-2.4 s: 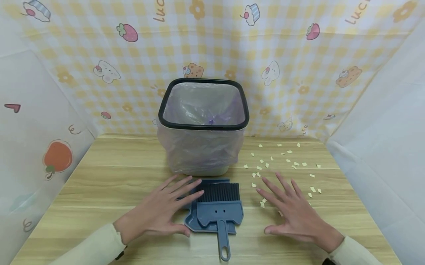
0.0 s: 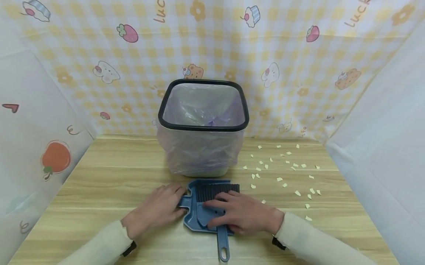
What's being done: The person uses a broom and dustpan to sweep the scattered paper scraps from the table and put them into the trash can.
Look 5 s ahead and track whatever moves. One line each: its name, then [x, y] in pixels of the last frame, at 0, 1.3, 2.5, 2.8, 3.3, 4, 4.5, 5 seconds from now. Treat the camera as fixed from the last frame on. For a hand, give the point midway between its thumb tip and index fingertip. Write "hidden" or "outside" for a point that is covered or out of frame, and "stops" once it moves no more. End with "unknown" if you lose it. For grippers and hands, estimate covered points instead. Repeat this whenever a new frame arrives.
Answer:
blue hand brush with black bristles: [218, 211] [218, 207] [216, 201] [217, 195] [225, 184] [261, 181] [275, 169] [271, 159]
blue plastic dustpan: [198, 207] [199, 204] [201, 204] [206, 206] stops
right hand: [214, 226] [213, 226] [216, 216] [222, 203] [231, 193] [265, 183] [275, 168] [274, 162]

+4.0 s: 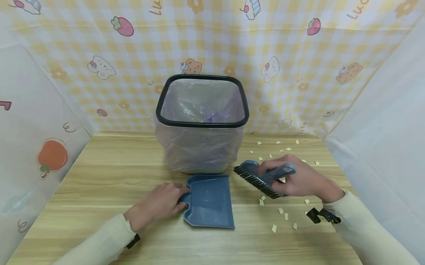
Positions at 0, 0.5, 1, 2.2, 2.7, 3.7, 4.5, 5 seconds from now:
blue hand brush with black bristles: [261, 178] [275, 166] [271, 155] [257, 159] [255, 168] [256, 186] [276, 182] [284, 187]
pile of pale yellow paper scraps: [260, 167] [260, 167] [260, 167] [256, 170] [255, 176] [258, 192] stops
right hand: [265, 180] [275, 165] [274, 159] [264, 164] [261, 173] [264, 192] [276, 186] [280, 188]

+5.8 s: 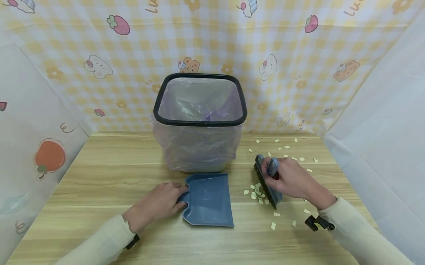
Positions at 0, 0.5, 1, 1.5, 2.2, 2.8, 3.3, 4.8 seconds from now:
blue hand brush with black bristles: [268, 180] [278, 184] [276, 190] [270, 181] [273, 183] [263, 184] [253, 186] [217, 186]
pile of pale yellow paper scraps: [257, 194] [257, 193] [257, 193] [258, 194] [257, 194] [256, 193] [248, 194] [214, 199]
right hand: [265, 176] [274, 179] [269, 183] [267, 173] [267, 178] [255, 180] [246, 183] [210, 183]

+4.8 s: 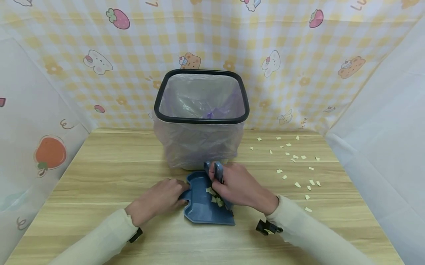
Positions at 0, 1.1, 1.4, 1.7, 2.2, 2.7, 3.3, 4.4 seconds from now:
blue hand brush with black bristles: [218, 184] [229, 186] [240, 188] [251, 187] [259, 187] stops
blue plastic dustpan: [207, 198] [208, 198] [207, 198] [208, 198] [208, 198] [208, 197] [210, 201] [213, 207]
pile of pale yellow paper scraps: [215, 197] [206, 201] [206, 201] [206, 201] [207, 201] [207, 201] [209, 203] [211, 209]
right hand: [211, 181] [224, 179] [235, 180] [248, 179] [257, 179] stops

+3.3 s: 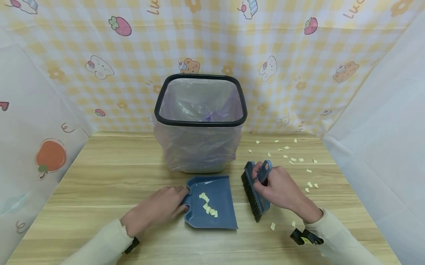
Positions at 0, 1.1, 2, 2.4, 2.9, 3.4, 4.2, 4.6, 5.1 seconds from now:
blue hand brush with black bristles: [256, 189] [257, 190] [258, 191] [261, 193] [267, 183] [259, 201] [258, 191] stops
blue plastic dustpan: [209, 202] [212, 209] [219, 205] [223, 198] [228, 182] [230, 151] [205, 100] [189, 91] [186, 87]
pile of pale yellow paper scraps: [208, 205] [210, 211] [216, 208] [220, 202] [225, 185] [228, 155] [204, 105] [189, 97] [186, 93]
left hand: [185, 202] [187, 206] [190, 202] [192, 193] [193, 175] [191, 144] [171, 98] [159, 90] [158, 88]

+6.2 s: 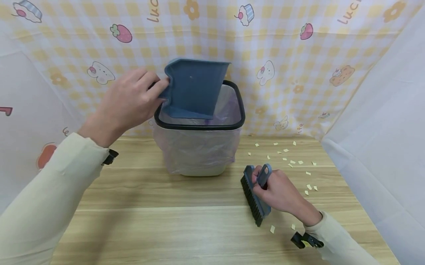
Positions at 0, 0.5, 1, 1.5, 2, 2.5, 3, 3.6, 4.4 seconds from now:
blue plastic dustpan: [193, 88] [189, 86] [195, 96] [203, 116] [209, 146] [214, 179] [218, 199] [214, 205] [215, 206]
left hand: [163, 88] [157, 85] [158, 94] [166, 114] [172, 144] [178, 174] [187, 192] [189, 200] [190, 200]

